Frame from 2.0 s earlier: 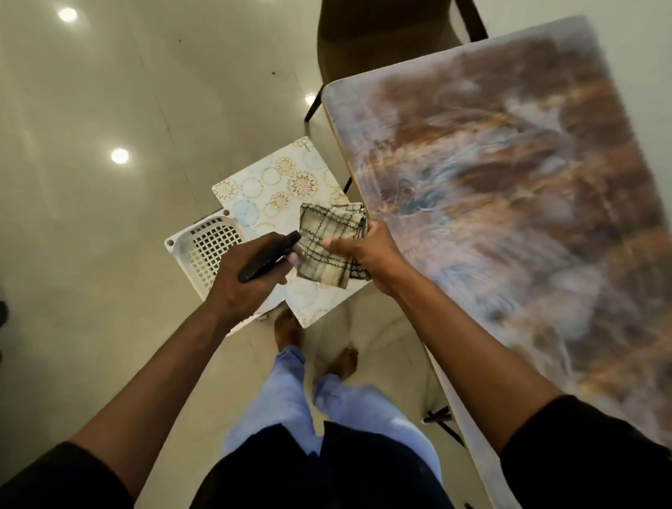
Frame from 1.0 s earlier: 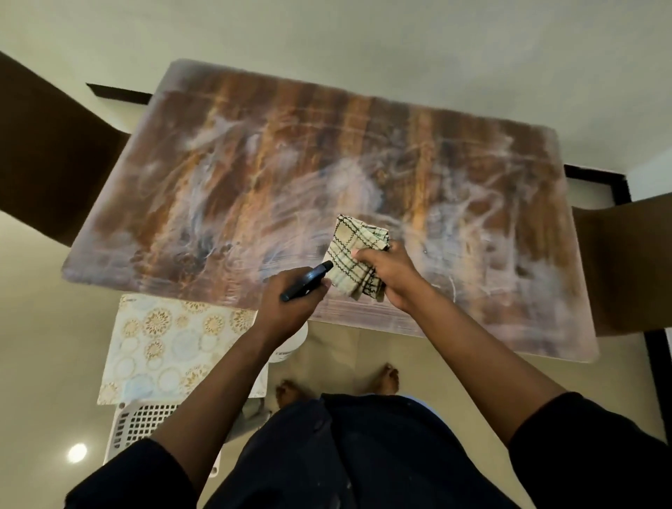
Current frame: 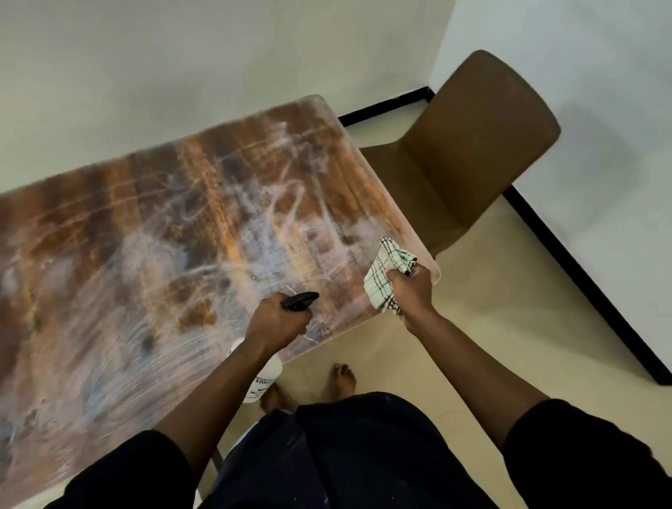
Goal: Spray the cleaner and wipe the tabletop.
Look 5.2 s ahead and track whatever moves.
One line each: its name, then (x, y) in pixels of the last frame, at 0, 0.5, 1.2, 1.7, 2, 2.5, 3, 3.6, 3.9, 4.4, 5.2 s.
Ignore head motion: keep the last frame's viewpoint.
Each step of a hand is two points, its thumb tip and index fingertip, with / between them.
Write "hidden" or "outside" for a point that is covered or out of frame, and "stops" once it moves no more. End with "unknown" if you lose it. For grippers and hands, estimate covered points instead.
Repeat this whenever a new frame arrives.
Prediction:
white spray bottle with black trigger head: (269, 357) (319, 325) (325, 323) (286, 345) (263, 361) (235, 385) (205, 425) (179, 453) (167, 459) (156, 449) (291, 366)
folded cream checkered cloth: (387, 274) (427, 287) (442, 301) (419, 294) (400, 289) (378, 284) (335, 282) (311, 281) (308, 314) (259, 342) (414, 274)
left hand: (301, 314)/(306, 323) (353, 286)/(352, 297) (366, 285)/(365, 292) (329, 309)/(326, 308) (307, 315)/(298, 319) (277, 336)/(270, 349) (240, 368)/(231, 384) (213, 387)/(215, 400) (206, 387)/(209, 394) (200, 389)/(209, 390) (329, 325)/(330, 332)
right hand: (390, 275)/(389, 267) (429, 288)/(429, 279) (446, 301)/(447, 293) (422, 294)/(423, 287) (402, 290)/(402, 280) (381, 284)/(377, 275) (339, 282)/(335, 279) (324, 298)/(316, 268) (295, 338)/(296, 301) (250, 371)/(243, 338) (395, 289)/(406, 261)

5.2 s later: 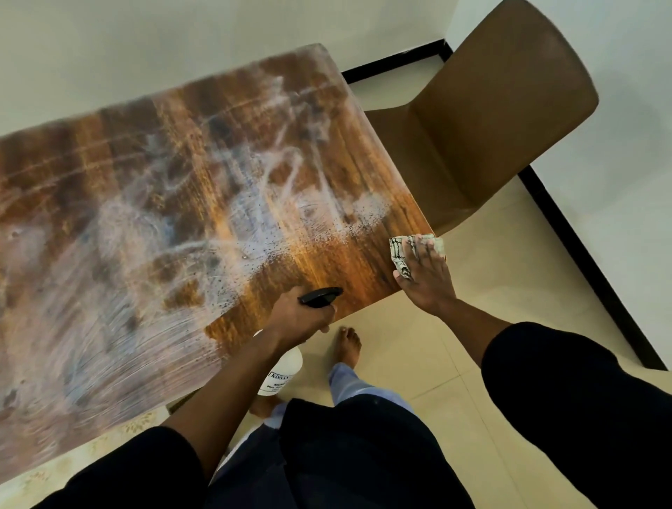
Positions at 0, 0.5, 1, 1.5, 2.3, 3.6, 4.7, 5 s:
white spray bottle with black trigger head: (286, 357) (313, 337) (302, 352) (228, 397) (133, 478) (113, 499) (227, 386) (271, 350)
folded cream checkered cloth: (416, 255) (408, 203) (424, 246) (287, 295) (226, 329) (245, 337) (343, 262) (381, 214)
left hand: (326, 313)/(327, 320) (348, 287)/(349, 295) (336, 303)/(338, 311) (257, 336)/(268, 334) (153, 407)/(159, 415) (129, 421)/(137, 435) (250, 327)/(253, 337) (291, 292)/(296, 301)
right hand: (396, 271)/(407, 240) (392, 219)/(398, 191) (405, 261)/(412, 234) (272, 326)/(267, 294) (205, 359)/(209, 318) (228, 367)/(231, 326) (329, 283)/(332, 250) (364, 235)/(371, 204)

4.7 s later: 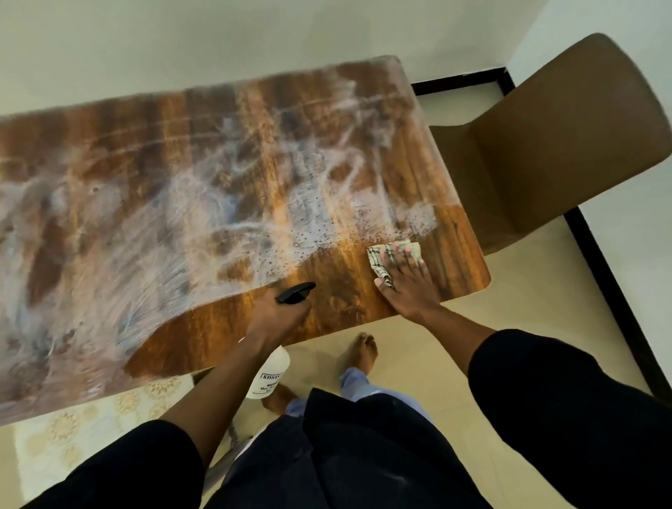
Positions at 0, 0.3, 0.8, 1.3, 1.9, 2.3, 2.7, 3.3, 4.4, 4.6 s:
white spray bottle with black trigger head: (274, 357) (319, 332) (330, 320) (338, 305) (306, 296) (322, 287) (365, 265) (390, 237) (379, 241) (381, 240)
folded cream checkered cloth: (395, 262) (439, 223) (387, 233) (456, 229) (353, 275) (446, 238) (458, 210) (446, 166) (420, 145) (415, 184)
left hand: (303, 306)/(304, 316) (345, 281)/(349, 290) (355, 268)/(348, 273) (368, 260)/(367, 268) (341, 256)/(342, 266) (359, 252)/(360, 262) (396, 231)/(397, 242) (408, 199)/(412, 207) (391, 199)/(395, 201) (391, 199)/(399, 196)
right hand: (378, 280)/(385, 249) (419, 240)/(430, 212) (371, 257)/(370, 227) (437, 239)/(448, 215) (342, 302)/(340, 273) (428, 251)/(441, 230) (443, 227)/(451, 202) (433, 184)/(437, 160) (408, 162)/(408, 140) (410, 207)/(402, 183)

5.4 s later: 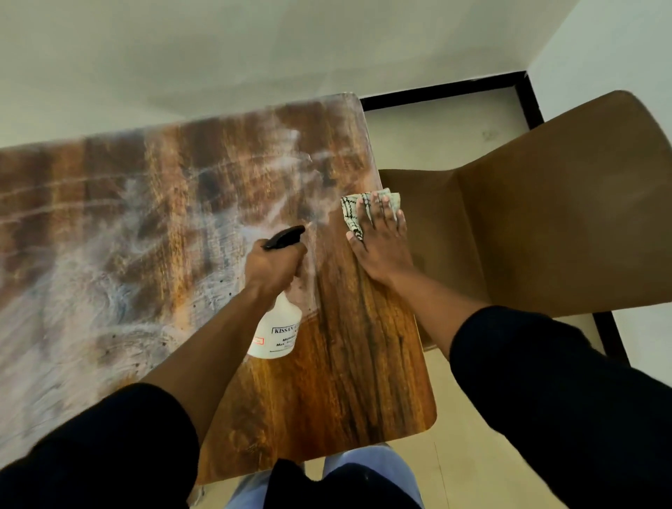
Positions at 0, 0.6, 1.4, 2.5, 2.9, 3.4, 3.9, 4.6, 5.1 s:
white spray bottle with black trigger head: (279, 309) (273, 285) (281, 281) (266, 248) (262, 232) (267, 203) (241, 213) (214, 229) (205, 254)
folded cream checkered cloth: (371, 212) (373, 248) (367, 237) (356, 168) (359, 183) (347, 99) (292, 105) (249, 117) (309, 117)
left hand: (302, 252)/(296, 242) (301, 230)/(307, 209) (304, 233)/(307, 225) (285, 198)/(291, 191) (282, 185)/(288, 182) (282, 156)/(282, 146) (252, 161)/(252, 143) (222, 176)/(223, 164) (212, 202)/(210, 189)
right hand: (352, 233)/(364, 201) (355, 269)/(366, 236) (348, 258)/(360, 225) (337, 187)/(349, 158) (339, 200)/(353, 172) (324, 114)/(340, 89) (278, 122)/(288, 97) (225, 136)/(234, 108) (294, 131)/(304, 107)

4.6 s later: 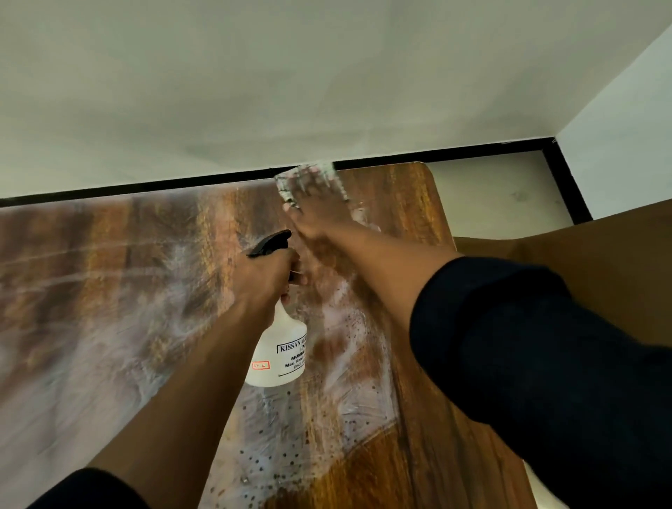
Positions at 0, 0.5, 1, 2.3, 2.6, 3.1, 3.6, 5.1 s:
white spray bottle with black trigger head: (279, 322) (270, 357) (235, 370) (94, 354) (98, 349) (141, 345) (156, 346) (26, 344)
folded cream checkered cloth: (311, 185) (378, 188) (313, 213) (187, 197) (176, 198) (272, 201) (303, 226) (59, 220)
left hand: (291, 258)/(296, 246) (281, 290)/(283, 277) (247, 294)/(244, 267) (100, 286)/(107, 256) (105, 280)/(106, 251) (151, 281)/(156, 259) (171, 284)/(171, 256) (25, 278)/(35, 282)
right hand: (285, 204)/(294, 174) (362, 203)/(371, 177) (287, 234)/(297, 200) (159, 217)/(175, 186) (162, 215)/(174, 187) (245, 217)/(264, 188) (288, 246)/(298, 215) (44, 249)/(41, 215)

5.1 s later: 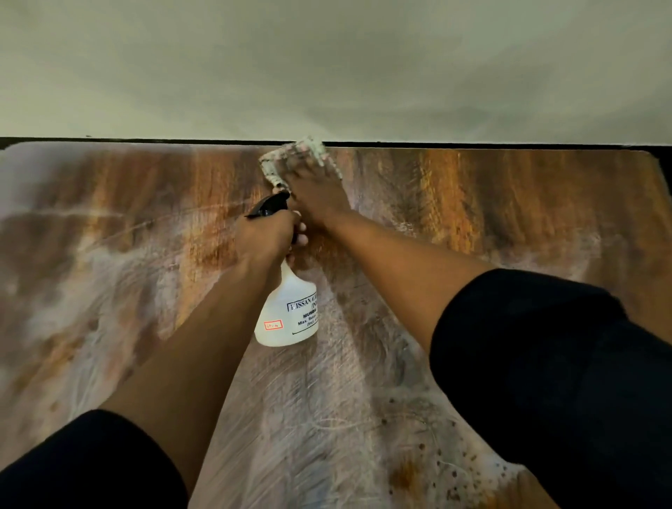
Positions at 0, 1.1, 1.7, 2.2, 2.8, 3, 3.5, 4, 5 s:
white spray bottle with black trigger head: (287, 284) (209, 326) (216, 365) (213, 385) (186, 373) (163, 353) (101, 326) (99, 302) (71, 329)
folded cream checkered cloth: (300, 166) (272, 228) (284, 247) (345, 210) (289, 221) (296, 204) (208, 200) (183, 194) (185, 160)
left hand: (292, 219)/(299, 224) (217, 255)/(220, 243) (216, 291)/(212, 261) (209, 311)/(195, 279) (182, 301)/(177, 278) (156, 283)/(151, 256) (96, 258)/(87, 228) (94, 235)/(89, 204) (56, 262)/(47, 237)
right hand: (285, 193)/(281, 158) (273, 266)/(261, 230) (267, 282)/(267, 246) (322, 233)/(329, 197) (285, 250)/(281, 214) (270, 223)/(285, 189) (210, 226)/(206, 194) (180, 226)/(172, 194) (176, 175)/(180, 146)

